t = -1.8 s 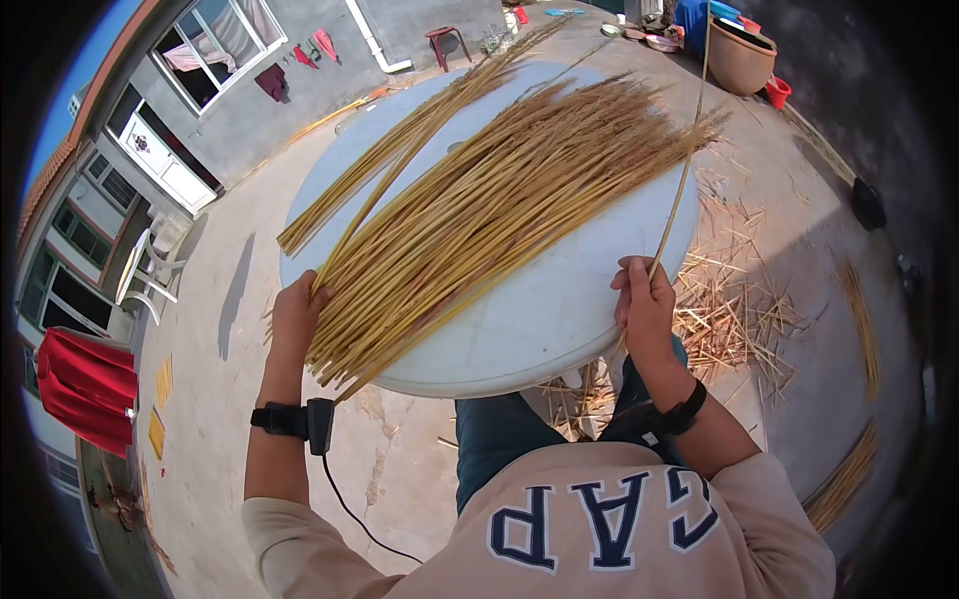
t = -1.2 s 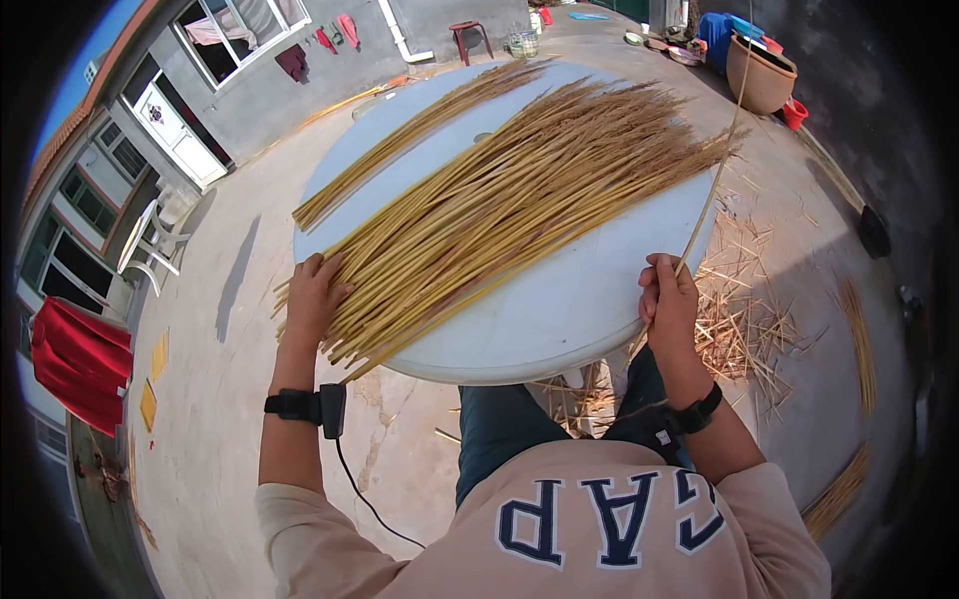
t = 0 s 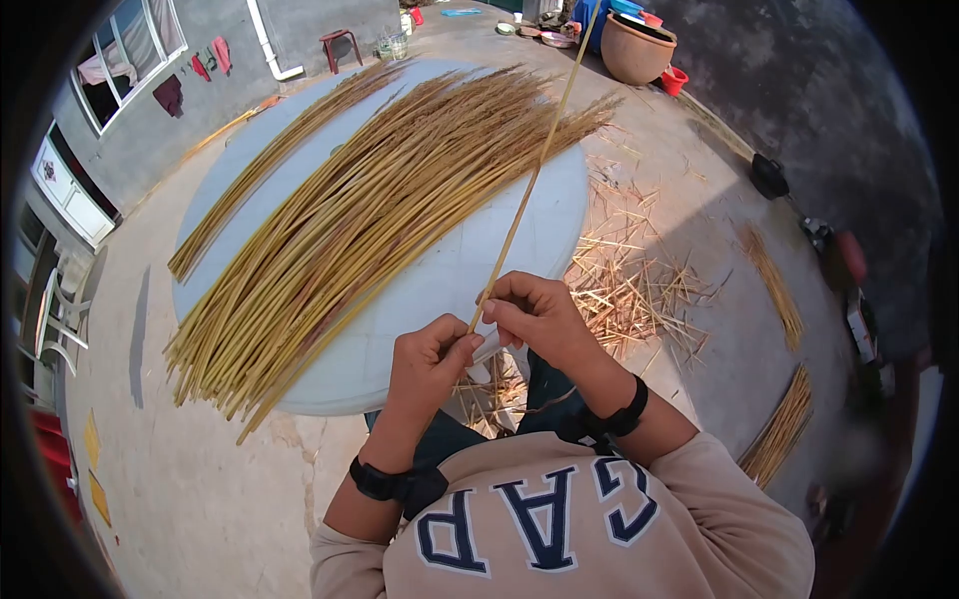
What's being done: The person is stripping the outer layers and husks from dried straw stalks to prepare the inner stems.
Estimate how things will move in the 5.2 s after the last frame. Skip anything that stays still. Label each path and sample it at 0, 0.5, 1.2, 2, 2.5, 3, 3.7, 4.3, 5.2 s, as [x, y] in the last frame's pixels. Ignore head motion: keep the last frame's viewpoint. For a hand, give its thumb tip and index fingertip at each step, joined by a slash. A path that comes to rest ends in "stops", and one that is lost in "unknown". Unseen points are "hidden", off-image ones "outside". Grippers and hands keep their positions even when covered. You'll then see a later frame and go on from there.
long straw stalk with loose husk: [527, 195] [529, 218] [533, 212] [271, 321] [349, 260] [371, 260] [497, 236] [456, 233] [440, 237]
thin husk strip: hidden hidden [479, 299] [561, 270] hidden hidden hidden hidden hidden
long reddish husk strip: hidden hidden hidden hidden [378, 240] [338, 299] [508, 175] [471, 184] [436, 190]
left hand: [474, 338]/[470, 350] [461, 353]/[449, 359] [435, 345]/[433, 354] [282, 326]/[297, 330] [390, 324]/[401, 332] [379, 331]/[391, 344] [465, 372]/[452, 339] [463, 372]/[461, 377] [459, 367]/[446, 366]
right hand: [487, 305]/[486, 309] [480, 325]/[470, 323] [471, 328]/[464, 330] [575, 263]/[568, 262] [444, 353]/[443, 357] [432, 355]/[437, 361] [493, 278]/[490, 292] [457, 323]/[457, 330] [452, 355]/[461, 351]

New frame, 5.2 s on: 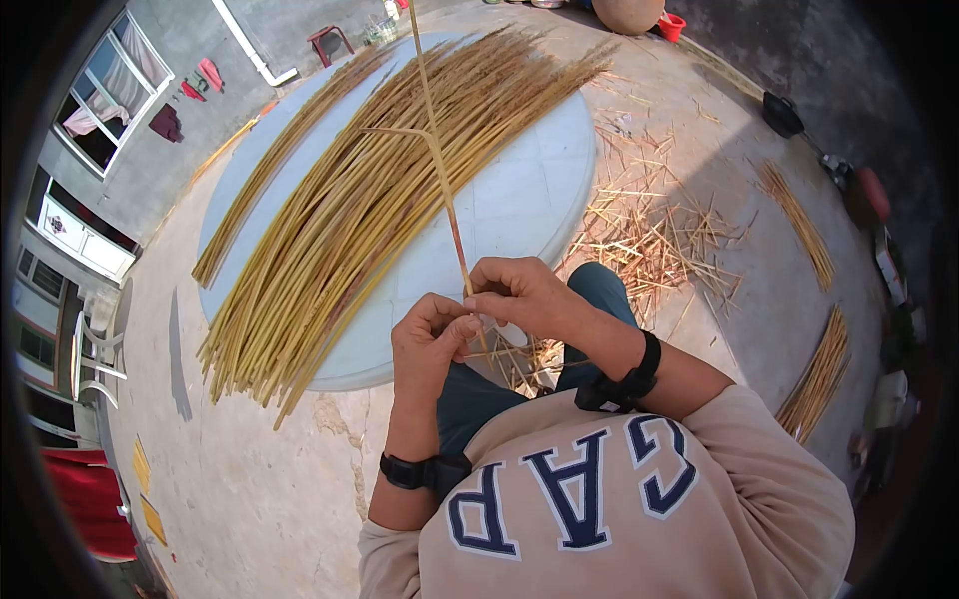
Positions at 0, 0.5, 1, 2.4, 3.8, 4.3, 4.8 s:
long straw stalk with loose husk: [447, 192] [359, 224] [334, 243] [500, 208] [442, 213] [509, 230] [511, 233]
long reddish husk strip: [435, 147] hidden hidden [513, 183] [559, 215] [537, 223] [540, 218]
left hand: [482, 318]/[470, 319] [435, 288]/[438, 289] [419, 295]/[428, 293] [493, 314]/[484, 319] [455, 296]/[462, 302] [494, 341]/[495, 280] [506, 340]/[502, 276]
right hand: [473, 306]/[482, 302] [469, 333]/[475, 334] [469, 320]/[472, 325] [496, 254]/[495, 265] [563, 197]/[549, 210] [543, 200]/[532, 213] [543, 200]/[534, 210]

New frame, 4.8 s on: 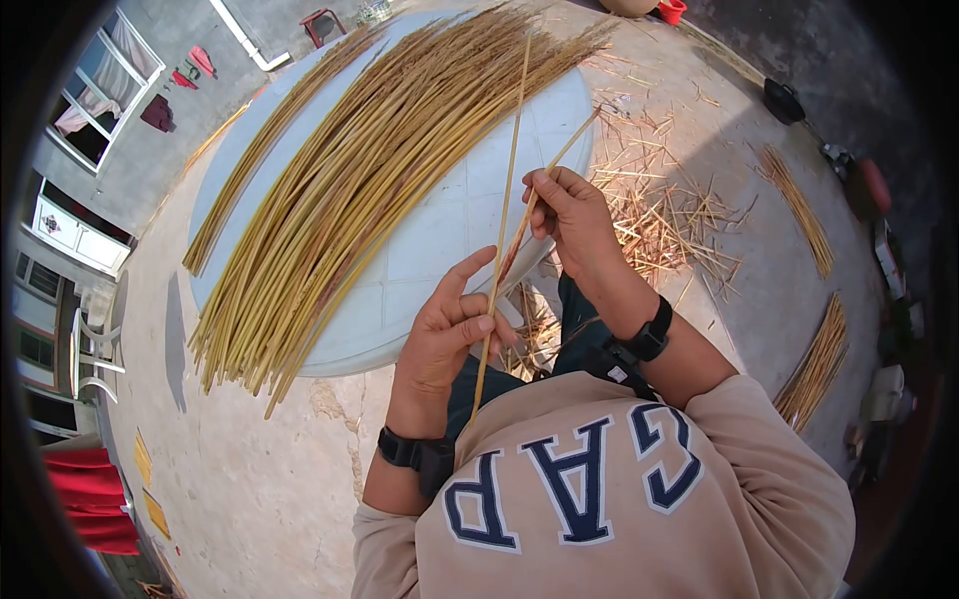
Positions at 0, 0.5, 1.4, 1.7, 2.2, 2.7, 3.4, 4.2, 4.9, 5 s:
long straw stalk with loose husk: [505, 210] [497, 202] [552, 187] [565, 176] [571, 160] [598, 154] [560, 135] [273, 165] [236, 138] hidden
long reddish husk strip: [535, 195] [475, 201] [267, 266] [390, 221] [412, 209] [400, 204] [582, 314] hidden hidden hidden
short straw scrap: hidden hidden hidden hidden hidden [393, 275] [358, 297] stops
left hand: [499, 323]/[495, 255] [496, 303]/[477, 258] [352, 286]/[375, 280] [420, 275]/[440, 271] [473, 305]/[476, 308] [446, 283]/[453, 293] [483, 310]/[482, 292] [214, 336]/[216, 337] [167, 256]/[163, 250] [182, 243]/[176, 231]
right hand: [539, 176]/[529, 187] [485, 230]/[497, 243] [561, 168]/[553, 183] [567, 160]/[559, 179] [563, 156]/[560, 172] [559, 174]/[558, 176] [537, 182]/[530, 182] [497, 166]/[490, 172] [503, 174]/[499, 177] [503, 175]/[498, 177]

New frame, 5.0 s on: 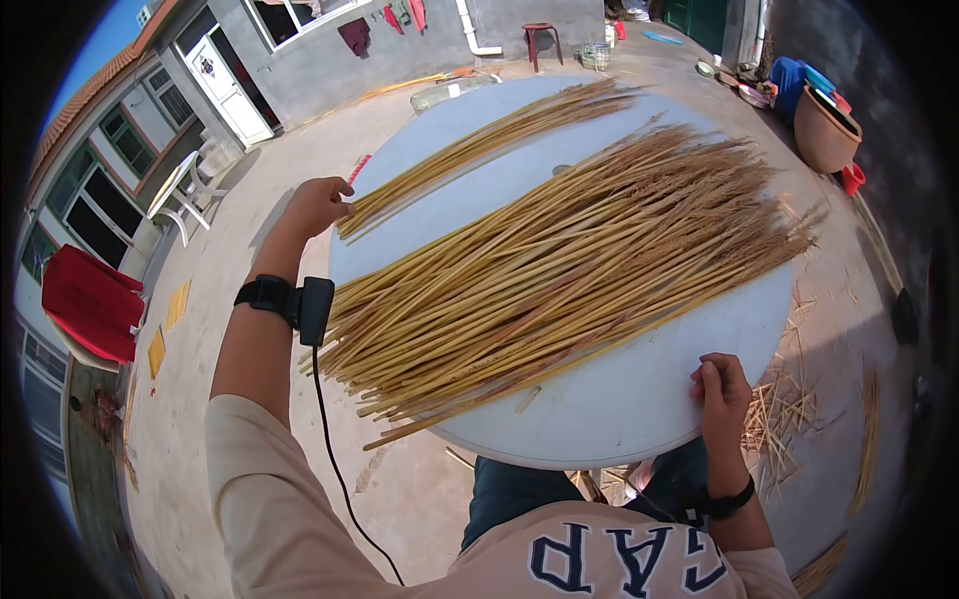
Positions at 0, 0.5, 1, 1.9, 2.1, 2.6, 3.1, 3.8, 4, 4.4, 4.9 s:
large pile of straw stalks: [554, 270] [554, 270] [554, 270] [554, 270] [554, 270] [554, 270] [554, 270] [554, 270] [584, 253] [570, 226] [560, 179]
small bundle of straw stalks: [479, 147] [495, 135] [495, 136] [498, 143] [504, 138] [472, 52] [690, 331] [690, 404] [680, 400] [672, 399] [673, 410]
left hand: [353, 212]/[350, 192] [384, 230]/[370, 179] [387, 226]/[376, 187] [386, 233]/[382, 220] [382, 223]/[380, 212] [349, 178]/[343, 166] [484, 424]/[484, 405] [565, 510]/[563, 452] [548, 435]/[583, 367] [523, 343]/[553, 303] [507, 261]/[526, 225]
right hand: [707, 366]/[702, 364] [708, 367]/[704, 364] [707, 368]/[703, 364] [705, 366]/[703, 362] [705, 365]/[702, 361] [704, 364]/[700, 360] [721, 417]/[754, 398] [667, 416]/[670, 411] [668, 411]/[671, 406] stops

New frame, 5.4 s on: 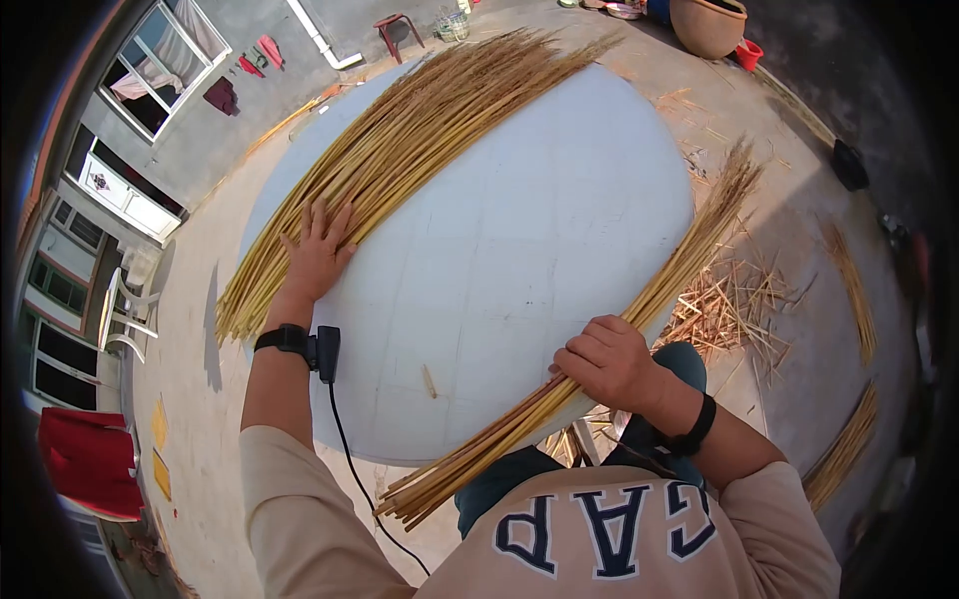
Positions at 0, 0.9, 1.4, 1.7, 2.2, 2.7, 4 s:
large pile of straw stalks: [382, 150] [362, 178] stops
small bundle of straw stalks: [592, 359] [641, 312] [487, 270] [468, 267] [473, 277] [467, 289] [440, 313]
short straw scrap: [430, 382] [609, 437] hidden hidden hidden hidden hidden
left hand: [350, 245]/[348, 206] [582, 488]/[630, 456] [392, 366]/[383, 317] [400, 380]/[392, 328] [402, 397]/[421, 368] [395, 411]/[384, 386] [333, 457]/[309, 432]
right hand: [569, 369]/[567, 361] [676, 290]/[669, 279] [494, 339]/[458, 287] [515, 332]/[501, 280] [513, 323]/[500, 276] [531, 317]/[524, 301] [541, 301]/[531, 289]

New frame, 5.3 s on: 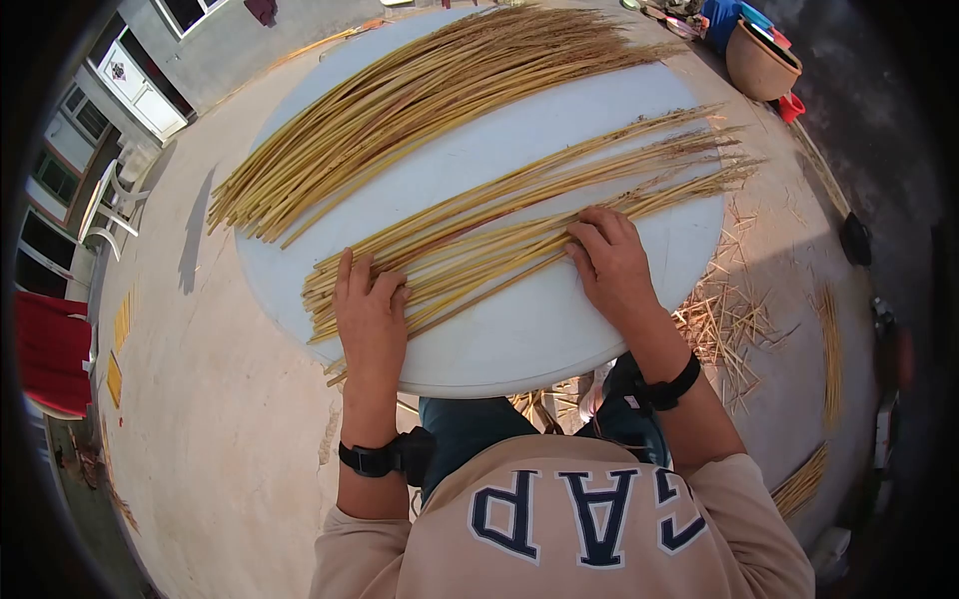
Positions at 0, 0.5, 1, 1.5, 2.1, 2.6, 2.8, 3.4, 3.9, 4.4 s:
small bundle of straw stalks: [509, 225] [526, 205] [511, 206] stops
yellow straw stalk: hidden [509, 110] [617, 157] [590, 229] [601, 243] [607, 248] [598, 245] [536, 287] [591, 241] hidden
left hand: [397, 289]/[400, 277] [347, 279]/[352, 268] [533, 317]/[531, 311] [557, 330]/[552, 332] [547, 327]/[547, 329] [547, 331]/[547, 332] [546, 330]/[549, 331] [516, 313]/[527, 320] [541, 327]/[548, 335] [547, 344]/[554, 327]
right hand: [575, 248]/[574, 227] [575, 249]/[576, 228] [594, 259]/[586, 254] [573, 289]/[566, 295] [573, 293]/[564, 292] [574, 298]/[564, 297] [570, 294]/[560, 294] [565, 296]/[558, 292] [561, 294]/[561, 305] [724, 228]/[706, 222]

